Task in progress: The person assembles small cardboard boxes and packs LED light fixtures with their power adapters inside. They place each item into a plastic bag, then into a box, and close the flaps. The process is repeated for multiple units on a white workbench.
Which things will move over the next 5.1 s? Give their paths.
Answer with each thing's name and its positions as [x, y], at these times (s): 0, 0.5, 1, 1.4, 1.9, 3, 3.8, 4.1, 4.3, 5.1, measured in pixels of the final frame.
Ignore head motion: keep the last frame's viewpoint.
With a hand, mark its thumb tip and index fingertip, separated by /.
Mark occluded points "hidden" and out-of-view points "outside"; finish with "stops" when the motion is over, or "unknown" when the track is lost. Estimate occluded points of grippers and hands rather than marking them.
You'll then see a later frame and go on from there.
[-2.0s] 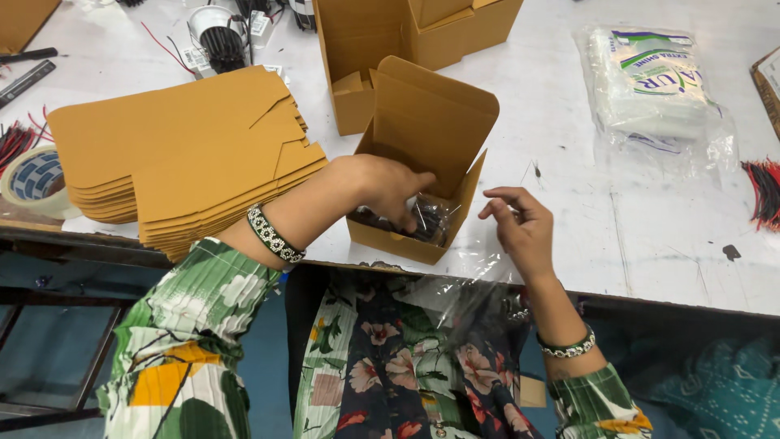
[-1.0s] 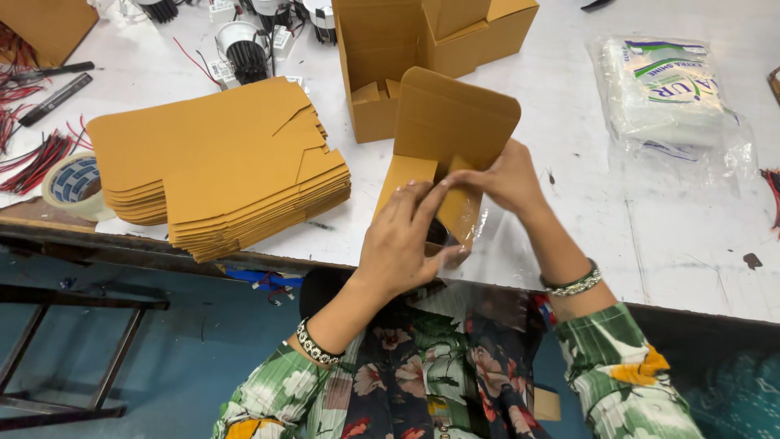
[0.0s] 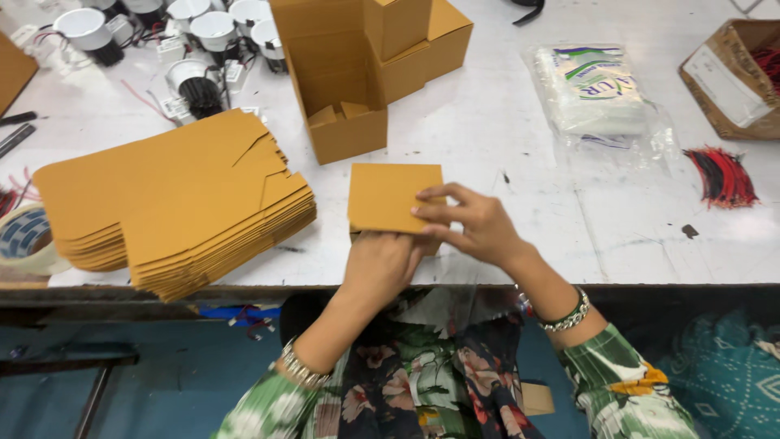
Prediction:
small brown cardboard box: [395, 205] [396, 205] [402, 206] [400, 203] [400, 211] [407, 192] [411, 190] [411, 190] [411, 190] outside
clear plastic bag: [469, 299] [469, 299] [469, 299] [469, 299] [469, 299] [469, 299] [469, 299] [419, 305] [311, 301] [401, 255]
left hand: [423, 252]/[412, 228] [384, 240]/[383, 201] [395, 236]/[392, 209] [388, 218]/[388, 197] [386, 226]/[381, 193] [376, 225]/[390, 208] [421, 283]/[395, 235] [392, 291]/[395, 282] [301, 257]/[313, 255] [378, 224]/[384, 229]
right hand: [424, 231]/[415, 210] [420, 250]/[419, 220] [422, 237]/[428, 218] [424, 242]/[428, 210] [429, 225]/[428, 199] [445, 219]/[440, 206] [458, 223]/[463, 215] [422, 272]/[425, 237] [452, 236]/[463, 160] [516, 31]/[575, 2]

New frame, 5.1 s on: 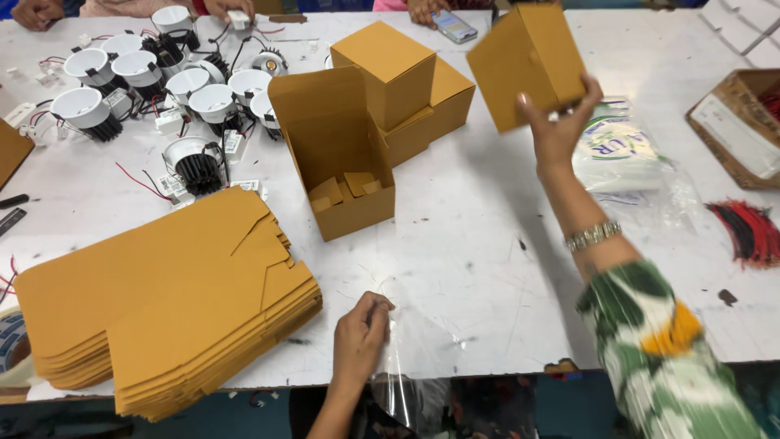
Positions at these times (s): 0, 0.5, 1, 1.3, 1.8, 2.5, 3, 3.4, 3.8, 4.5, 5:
small brown cardboard box: [526, 66] [445, 49] [446, 64] stops
small brown cardboard box: [344, 171] [344, 171] [344, 171] [344, 171] [344, 171] [344, 171] [407, 165] [521, 176] [527, 172] stops
clear plastic bag: [412, 354] [413, 344] [406, 339] [446, 336] [453, 337] [417, 340] [389, 367] [385, 379] [391, 364] [405, 359] [405, 358]
left hand: [383, 308]/[390, 312] [379, 308]/[387, 315] [371, 293]/[380, 289] [387, 309]/[388, 288] [402, 335]/[401, 318] [367, 314]/[366, 319] [381, 327]/[357, 341] [383, 325]/[362, 347] [381, 319]/[376, 322] [381, 326]/[391, 307] [400, 339]/[390, 322]
right hand: [518, 100]/[577, 72] [452, 64]/[479, 34] [433, 284]/[421, 258] [483, 296]/[474, 296] [486, 301]/[477, 299] [410, 237]/[412, 211] [418, 206]/[410, 191] [461, 226]/[464, 196] [402, 321]/[393, 296] [433, 322]/[427, 309] [433, 316]/[429, 305]

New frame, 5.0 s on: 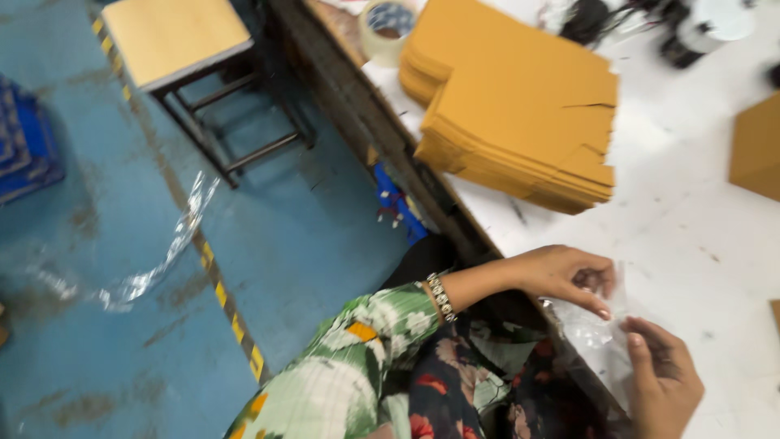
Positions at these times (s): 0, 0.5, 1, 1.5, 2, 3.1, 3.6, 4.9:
clear plastic bag: [597, 332] [626, 313] [624, 309] [630, 312] [623, 304] [616, 329] outside outside
left hand: [602, 316]/[599, 296] [626, 305]/[595, 292] [613, 315]/[592, 302] [604, 284]/[596, 269] [595, 315]/[592, 306] [599, 312]/[605, 309] [611, 316]/[618, 287] [619, 325]/[620, 320]
right hand: [633, 336]/[638, 325] [605, 329]/[645, 323] [641, 351]/[649, 347] [648, 363]/[669, 360] [627, 336]/[640, 339] [633, 352]/[637, 342] outside outside

